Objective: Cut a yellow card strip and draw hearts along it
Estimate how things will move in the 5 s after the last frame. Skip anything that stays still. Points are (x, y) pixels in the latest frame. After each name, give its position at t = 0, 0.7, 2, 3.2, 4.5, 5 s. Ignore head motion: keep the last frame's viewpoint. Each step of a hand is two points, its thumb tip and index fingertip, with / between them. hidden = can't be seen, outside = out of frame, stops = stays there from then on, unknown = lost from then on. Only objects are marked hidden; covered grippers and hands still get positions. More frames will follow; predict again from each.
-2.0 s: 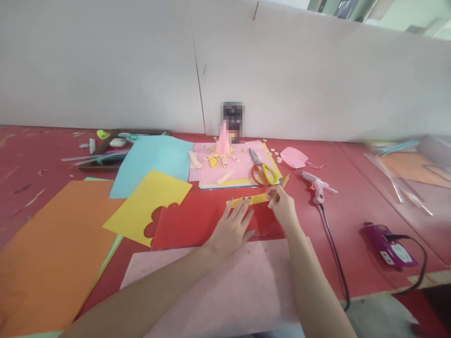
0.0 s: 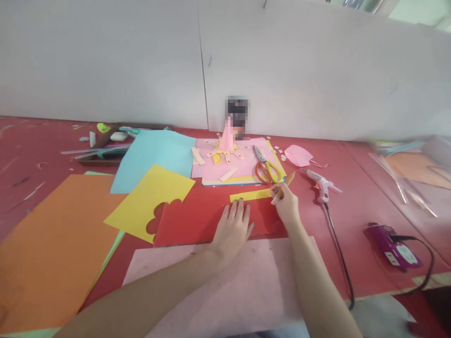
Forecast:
yellow pen with clear cap: (288, 183) (251, 187) (257, 191) (257, 191) (255, 193) (254, 194)
left hand: (251, 222)/(248, 206) (251, 223)/(248, 208) (249, 225)/(242, 211) (244, 231)/(242, 216) stops
right hand: (272, 192)/(272, 193) (249, 182)/(241, 185) (240, 186)/(245, 195) (240, 186)/(245, 194) (239, 189)/(246, 198) (237, 188)/(245, 197)

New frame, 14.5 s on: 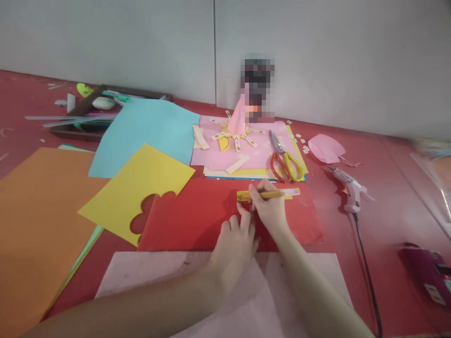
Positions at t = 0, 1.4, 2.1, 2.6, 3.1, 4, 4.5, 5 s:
right hand: (251, 187)/(259, 198) (259, 181)/(265, 194) (258, 182)/(263, 195) (256, 183)/(262, 197) (258, 185)/(265, 196) stops

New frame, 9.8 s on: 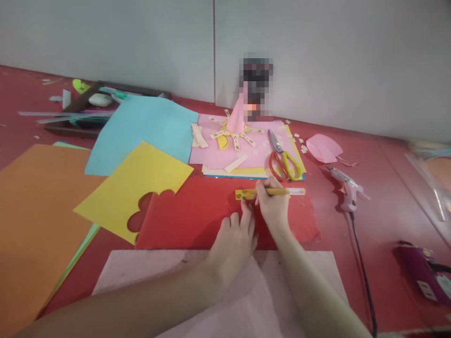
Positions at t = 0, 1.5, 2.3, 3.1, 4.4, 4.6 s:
yellow pen with clear cap: (275, 192) (274, 191) (295, 189) (275, 191) (295, 190) (300, 190)
left hand: (253, 232)/(249, 210) (253, 232)/(249, 211) (253, 231)/(251, 208) (253, 233)/(249, 212) (251, 233)/(261, 210) (252, 233)/(261, 209)
right hand: (259, 182)/(264, 194) (258, 184)/(264, 195) (278, 174)/(278, 185) (258, 182)/(264, 195) (282, 174)/(275, 179) (288, 174)/(281, 177)

